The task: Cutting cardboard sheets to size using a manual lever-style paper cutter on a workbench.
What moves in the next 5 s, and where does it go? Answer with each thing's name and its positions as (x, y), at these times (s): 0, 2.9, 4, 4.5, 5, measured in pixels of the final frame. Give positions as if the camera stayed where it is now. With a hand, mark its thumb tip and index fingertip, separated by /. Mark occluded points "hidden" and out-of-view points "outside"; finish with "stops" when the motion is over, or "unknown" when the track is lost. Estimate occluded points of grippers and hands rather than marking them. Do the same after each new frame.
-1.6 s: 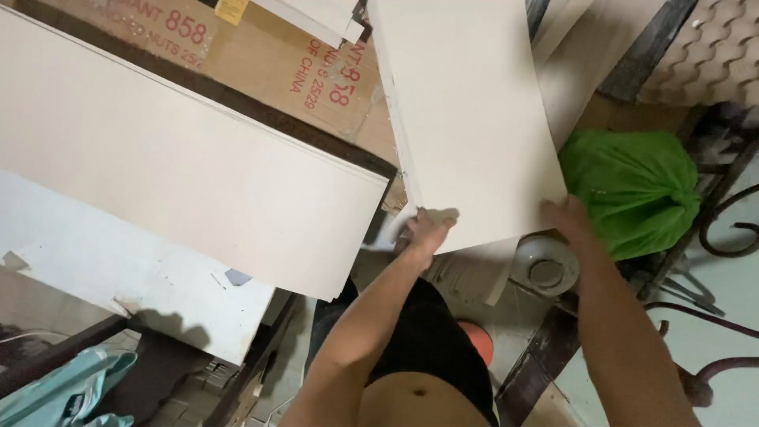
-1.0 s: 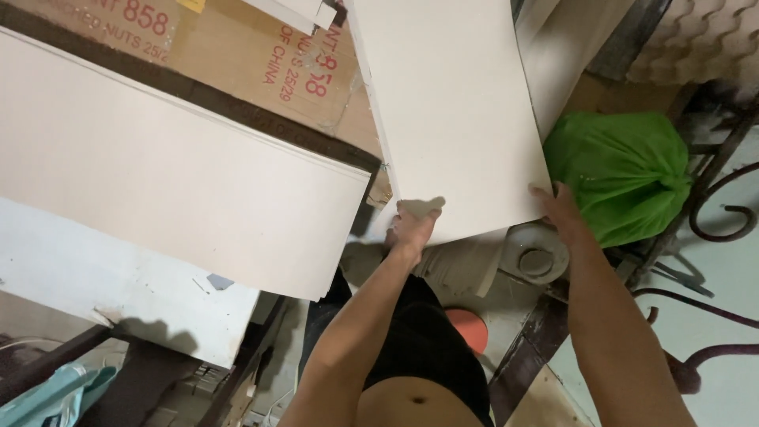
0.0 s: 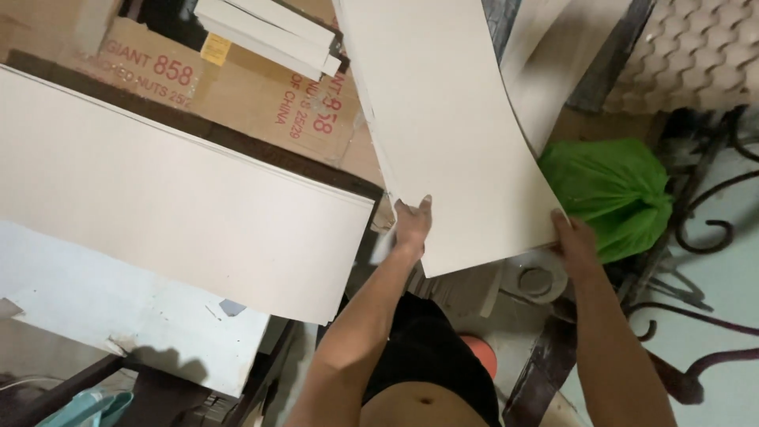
large beige cardboard sheet: (441, 119) (170, 205) (88, 204) (134, 215) (160, 221)
left hand: (428, 196)/(401, 200) outside (173, 261)/(170, 277) (250, 291)/(253, 317) (238, 287)/(250, 310)
right hand: (549, 211)/(553, 220) (367, 265)/(386, 304) (300, 265)/(330, 253) (309, 178)/(334, 176) (255, 193)/(295, 195)

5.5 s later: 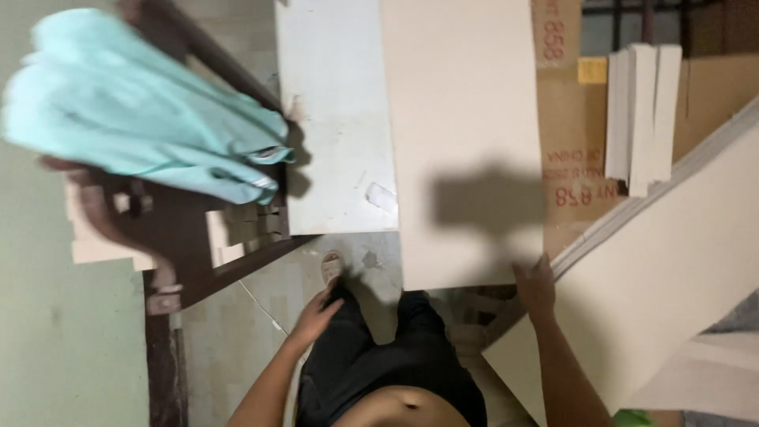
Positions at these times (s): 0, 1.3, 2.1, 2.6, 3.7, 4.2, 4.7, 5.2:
large beige cardboard sheet: (465, 119) hidden hidden (446, 67) (446, 67) (446, 67) (450, 66) (460, 67)
left hand: (349, 289)/(334, 282) (134, 375)/(145, 375) (70, 184)/(80, 177) (89, 109)/(99, 106) outside outside outside outside
right hand: (513, 262)/(542, 254) (82, 346)/(119, 339) (116, 210)/(147, 186) (130, 207)/(162, 187) outside outside/(249, 2) outside outside

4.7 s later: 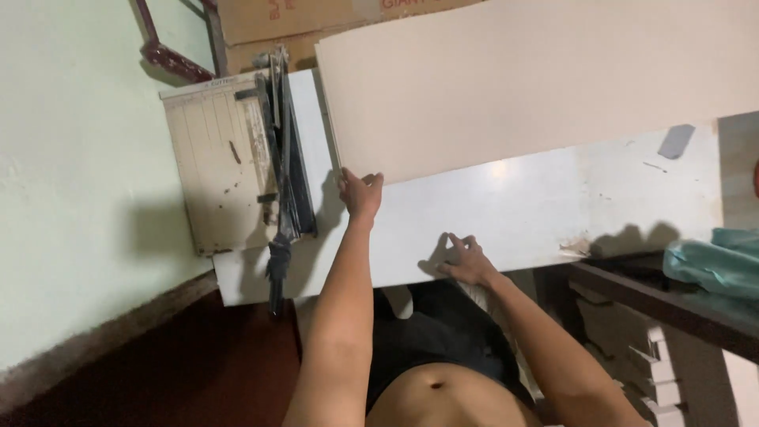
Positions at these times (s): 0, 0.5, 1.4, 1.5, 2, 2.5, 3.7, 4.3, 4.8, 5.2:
large beige cardboard sheet: (551, 83) (551, 71) (521, 71) (515, 69) (505, 88) (495, 88) (486, 114) (456, 157) (444, 144) (431, 137)
left hand: (380, 175)/(343, 170) (359, 159)/(325, 166) (373, 166)/(340, 154) (365, 168)/(335, 153) (220, 232)/(204, 204) (214, 303)/(217, 282) (256, 334)/(247, 321) (230, 254)/(239, 261) (173, 229)/(205, 248) (207, 240)/(211, 254)
right hand: (439, 268)/(452, 236) (445, 220)/(466, 210) (459, 148)/(467, 160) (464, 143)/(467, 153) (436, 175)/(437, 187) (460, 174)/(453, 178) (414, 188)/(426, 195) (371, 226)/(379, 238) (365, 213)/(372, 219) (358, 208)/(364, 211)

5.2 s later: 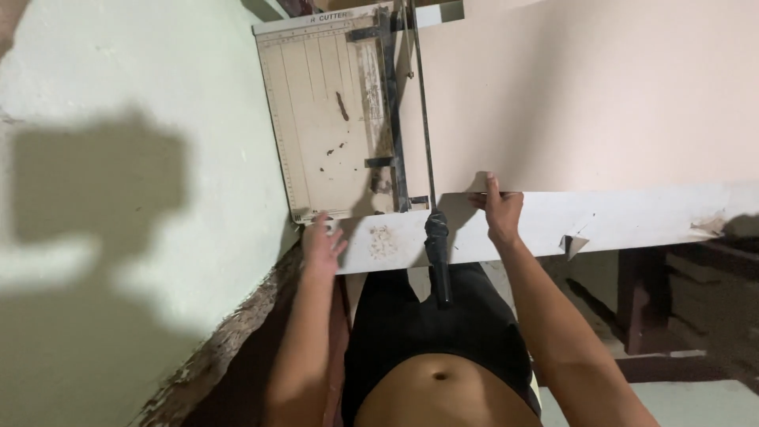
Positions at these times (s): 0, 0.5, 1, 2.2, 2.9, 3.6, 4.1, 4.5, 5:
large beige cardboard sheet: (587, 97) (576, 117) (586, 104) (611, 108) (588, 97) (588, 97) (588, 97) (560, 95) (600, 111)
narrow cardboard strip: hidden hidden hidden hidden hidden hidden (410, 103) (326, 115) (320, 106)
left hand: (324, 209)/(313, 222) (411, 159)/(408, 112) (406, 173)/(402, 112) (342, 197)/(347, 194) (406, 173)/(403, 117) (406, 179)/(400, 119) (429, 169)/(429, 166) (364, 209)/(367, 202) (358, 187)/(362, 172)
right hand: (488, 177)/(486, 180) (480, 179)/(480, 178) (450, 215)/(460, 196) (526, 174)/(529, 188) (466, 188)/(478, 177) (423, 265)/(445, 223) (452, 229)/(454, 199) (420, 171)/(419, 158) (513, 181)/(516, 191)

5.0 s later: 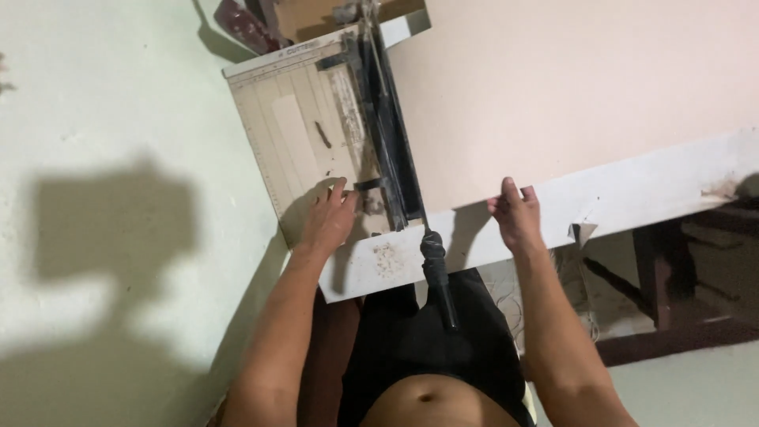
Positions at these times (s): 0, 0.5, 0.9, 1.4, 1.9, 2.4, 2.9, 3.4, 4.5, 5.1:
large beige cardboard sheet: (581, 97) (576, 123) (562, 105) (581, 97) (581, 97) (573, 114) (564, 113) (564, 113) (565, 117) (571, 103)
narrow cardboard strip: hidden hidden hidden hidden (384, 120) (301, 146) (301, 146) (301, 146) hidden hidden
left hand: (350, 213)/(352, 197) (376, 184)/(370, 164) (403, 189)/(383, 132) (397, 189)/(382, 133) (418, 195)/(413, 187) (366, 180)/(357, 170) (398, 194)/(385, 137) (398, 194)/(384, 138) (408, 185)/(386, 128) (398, 192)/(384, 130)
right hand: (507, 179)/(512, 188) (489, 208)/(492, 214) (471, 181)/(471, 186) (425, 271)/(436, 226) (469, 222)/(462, 222) (480, 197)/(478, 212) (452, 202)/(457, 207) (423, 268)/(438, 225) (472, 190)/(468, 196) (416, 278)/(440, 228)

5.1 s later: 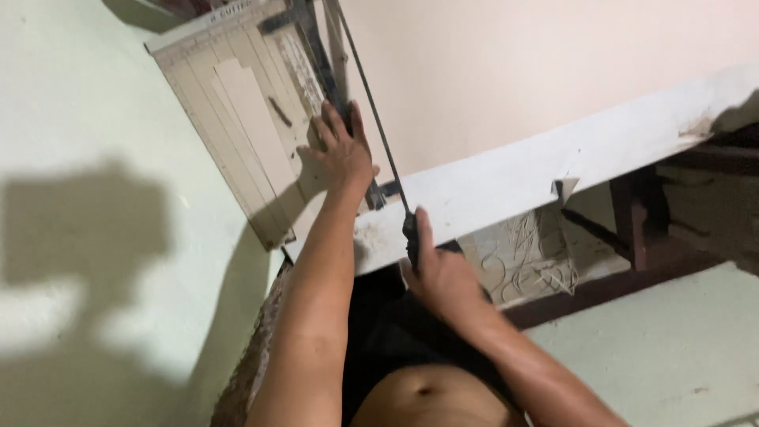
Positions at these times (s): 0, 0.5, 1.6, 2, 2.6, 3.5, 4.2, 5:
large beige cardboard sheet: (551, 65) (551, 65) (551, 65) (551, 65) (553, 65) (565, 52) (569, 67) (548, 62)
narrow cardboard strip: hidden (355, 94) (253, 130) (253, 130) hidden hidden hidden hidden
narrow cardboard strip: hidden hidden hidden (355, 94) (266, 125) (266, 125) hidden hidden
left hand: (374, 172)/(351, 105) (377, 183)/(380, 147) (375, 171)/(350, 106) (387, 171)/(381, 145) (349, 163)/(343, 135) (378, 165)/(367, 113) (389, 214)/(393, 212) (382, 167)/(357, 99)
right hand: (404, 266)/(424, 209) (440, 221)/(444, 198) (410, 255)/(422, 206) (429, 253)/(442, 208) (453, 157)/(452, 171) (414, 266)/(439, 205) (497, 149)/(502, 161) (450, 153)/(446, 162)

